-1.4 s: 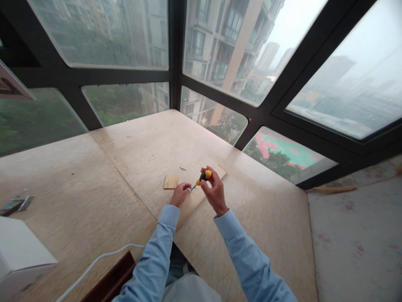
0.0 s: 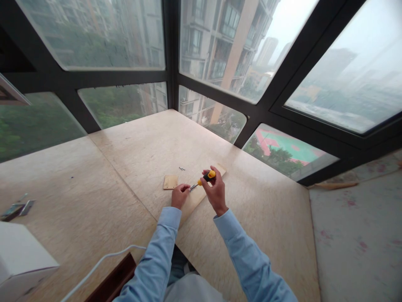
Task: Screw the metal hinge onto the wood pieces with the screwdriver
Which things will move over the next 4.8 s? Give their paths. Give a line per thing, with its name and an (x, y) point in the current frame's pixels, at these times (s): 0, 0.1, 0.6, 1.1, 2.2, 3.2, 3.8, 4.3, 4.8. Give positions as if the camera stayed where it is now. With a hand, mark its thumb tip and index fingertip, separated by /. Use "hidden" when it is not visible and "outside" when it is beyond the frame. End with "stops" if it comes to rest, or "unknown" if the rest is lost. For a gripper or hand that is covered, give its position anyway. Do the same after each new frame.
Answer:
yellow and black screwdriver: (203, 179) (204, 180) (203, 180) (203, 178) (202, 177) (229, 212) (229, 221) stops
right hand: (201, 178)/(209, 167) (201, 179)/(210, 165) (201, 180)/(210, 166) (201, 178)/(208, 165) (199, 176)/(207, 164) (237, 202)/(237, 197) (235, 210)/(232, 203) stops

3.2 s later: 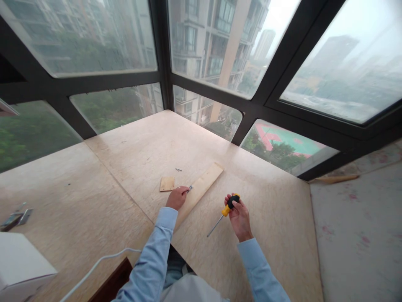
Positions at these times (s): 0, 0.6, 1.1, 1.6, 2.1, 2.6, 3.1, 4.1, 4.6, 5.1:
yellow and black screwdriver: (225, 211) (226, 221) stops
small metal hinge: (189, 188) (189, 189) (189, 188) (189, 188) (189, 188) (188, 190) (188, 190) (178, 184) (172, 181) hidden
small metal screw: hidden hidden hidden hidden (192, 189) (182, 180) (185, 179) (180, 185) (177, 188) (177, 188)
left hand: (185, 192)/(191, 191) (186, 192)/(187, 193) (187, 192)/(191, 191) (188, 190)/(186, 193) (188, 189)/(186, 193) (178, 180)/(179, 180) (182, 183)/(184, 180) (191, 181)/(189, 186) (170, 175)/(170, 180) (175, 179)/(174, 182)
right hand: (233, 201)/(233, 196) (232, 210)/(229, 203) (232, 210)/(229, 203) (231, 210)/(229, 203) (231, 210)/(229, 203) (231, 210)/(229, 203) (230, 210)/(228, 204) (229, 209)/(228, 204) stops

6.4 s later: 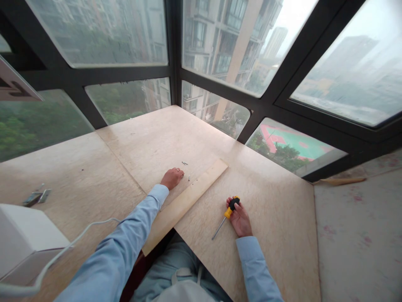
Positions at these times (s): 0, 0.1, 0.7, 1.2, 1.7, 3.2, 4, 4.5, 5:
yellow and black screwdriver: (228, 213) (228, 213) (228, 213) (228, 213) (228, 213) (228, 212) (213, 200) (203, 180) (188, 178)
small metal hinge: hidden hidden (181, 173) (181, 174) (181, 175) (175, 166) stops
long wooden strip: (187, 199) (187, 199) (187, 199) (187, 199) (187, 199) (187, 199) (181, 188) (174, 181) (171, 181)
small square wood piece: (171, 175) (171, 175) (171, 175) (171, 175) (171, 175) (171, 175) (171, 175) (167, 168) (165, 165)
left hand: (182, 176)/(183, 177) (181, 175)/(184, 176) (179, 173)/(178, 170) (180, 173)/(179, 171) (179, 174)/(179, 172) (186, 186)/(187, 179) (176, 202)/(172, 188) (168, 193)/(163, 182) (165, 191)/(161, 180)
right hand: (236, 203)/(235, 198) (236, 203)/(235, 198) (235, 203)/(235, 198) (236, 204)/(235, 199) (236, 204)/(235, 199) (235, 203)/(234, 198) (219, 190)/(220, 190) (207, 171)/(212, 175) (191, 167)/(196, 167)

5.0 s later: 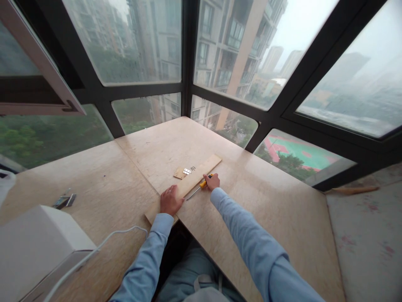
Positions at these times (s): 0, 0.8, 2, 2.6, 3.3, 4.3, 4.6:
left hand: (181, 197)/(177, 186) (186, 198)/(182, 188) (253, 243)/(251, 246) (244, 245)/(250, 247) (242, 238)/(246, 239) (244, 243)/(248, 246) (244, 243)/(248, 247)
right hand: (204, 174)/(209, 175) (215, 183)/(215, 186) (299, 279)/(291, 273) (299, 272)/(293, 270) (302, 271)/(296, 270) (314, 285)/(308, 280) (311, 284)/(305, 279)

